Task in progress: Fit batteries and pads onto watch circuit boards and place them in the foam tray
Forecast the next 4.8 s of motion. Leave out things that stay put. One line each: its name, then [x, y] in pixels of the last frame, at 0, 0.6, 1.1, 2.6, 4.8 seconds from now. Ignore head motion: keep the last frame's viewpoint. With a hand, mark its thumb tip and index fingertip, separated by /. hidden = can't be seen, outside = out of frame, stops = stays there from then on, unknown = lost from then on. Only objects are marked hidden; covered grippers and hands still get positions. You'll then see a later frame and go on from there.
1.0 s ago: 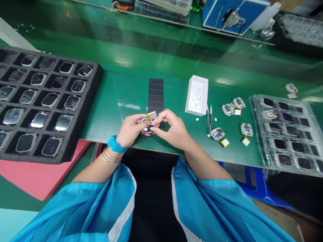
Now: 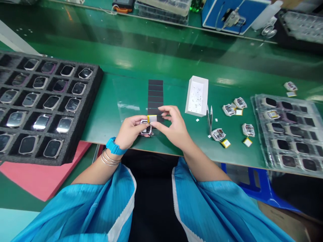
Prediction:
left hand: [153, 124]/[153, 121] [152, 126]/[155, 119] [150, 127]/[153, 112] unknown
right hand: [151, 123]/[156, 115] [153, 125]/[148, 123] [149, 130]/[150, 116] [163, 125]/[160, 121] [184, 127]/[176, 130]

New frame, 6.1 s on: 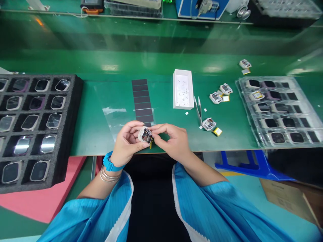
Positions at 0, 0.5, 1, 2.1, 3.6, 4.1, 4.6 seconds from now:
open watch case with battery: [145, 135] [140, 133] [146, 141] [129, 126] [138, 132] [143, 132] [139, 128]
left hand: [150, 145]/[142, 125] [141, 140]/[137, 124] [146, 142]/[147, 128] [133, 121]/[132, 119] [144, 126]/[143, 126] [146, 134]/[147, 123] [139, 127]/[143, 118]
right hand: [153, 133]/[153, 137] [155, 143]/[153, 138] [151, 133]/[146, 127] [142, 132]/[140, 133] [142, 132]/[144, 132] [146, 122]/[147, 124] [144, 133]/[140, 134]

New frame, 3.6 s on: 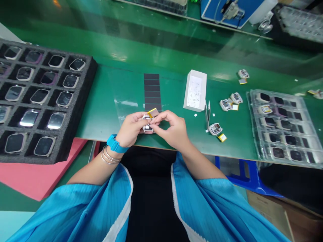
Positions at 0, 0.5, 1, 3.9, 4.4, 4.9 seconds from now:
open watch case with battery: [243, 75] [243, 75] [243, 75] [167, 122] [161, 125] [160, 128]
left hand: [155, 119]/[154, 119] [157, 127]/[158, 117] [150, 119]/[155, 112] [168, 140]/[169, 116] [162, 147]/[157, 122] [165, 148]/[156, 124]
right hand: [152, 124]/[154, 125] [158, 116]/[158, 117] [154, 126]/[150, 127] unknown

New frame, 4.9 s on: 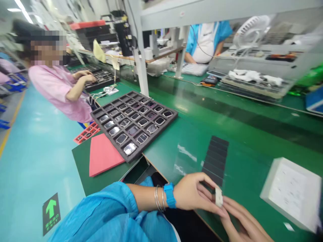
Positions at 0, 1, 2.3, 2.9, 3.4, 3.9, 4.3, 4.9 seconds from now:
open watch case with battery: [219, 197] [223, 193] [230, 202] [226, 200] [227, 170] [225, 172] [225, 171] [226, 175]
small black adhesive pad: hidden hidden hidden hidden hidden [220, 178] [229, 190] [221, 177]
left hand: [225, 228]/[214, 189] [217, 201]/[217, 178] [217, 188]/[223, 190] [225, 199]/[223, 193] [220, 163]/[220, 160] [220, 165]/[219, 162] [219, 166]/[219, 162] [222, 173]/[224, 171]
right hand: [220, 206]/[216, 202] [224, 195]/[222, 198] [233, 195]/[222, 183] [225, 191]/[218, 179] [223, 179]/[220, 177] [223, 178]/[220, 179] [235, 188]/[233, 189] [223, 179]/[232, 177]

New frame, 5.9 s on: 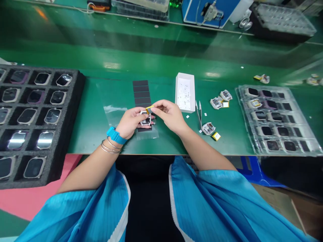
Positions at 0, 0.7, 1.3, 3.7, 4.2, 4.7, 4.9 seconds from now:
open watch case with battery: [146, 119] [145, 114] [145, 114] outside outside hidden hidden
open watch case with battery: [264, 79] [264, 79] [264, 79] hidden [173, 97] [166, 98] [162, 99]
left hand: [150, 116]/[149, 112] [143, 114]/[149, 107] [152, 113]/[152, 109] outside outside outside outside
right hand: [150, 110]/[151, 107] [145, 115]/[142, 120] [143, 120]/[142, 103] unknown

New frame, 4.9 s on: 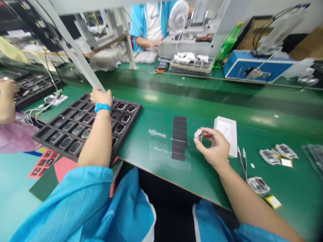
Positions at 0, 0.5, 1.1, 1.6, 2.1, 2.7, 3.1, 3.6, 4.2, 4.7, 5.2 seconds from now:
open watch case with battery: [199, 135] [187, 135] [186, 136] [183, 137] [183, 137] [184, 135] [183, 138] [180, 140] [180, 138] [180, 138] [181, 141]
left hand: [111, 92]/[105, 88] [188, 139]/[191, 129] [188, 146]/[183, 131] [189, 145]/[185, 131] [187, 143]/[185, 131] [186, 142]/[184, 130] [186, 139]/[185, 133] [184, 138]/[185, 137] [182, 135]/[182, 133] [182, 135]/[182, 133] [185, 139]/[187, 137]
right hand: [196, 139]/[200, 129] [184, 141]/[192, 135] [188, 140]/[185, 142] [207, 136]/[204, 137] [190, 137]/[189, 137] [186, 140]/[186, 136] [193, 140]/[197, 133] [193, 135]/[193, 128] [187, 144]/[187, 145] [188, 143]/[187, 145] [189, 142]/[193, 145]

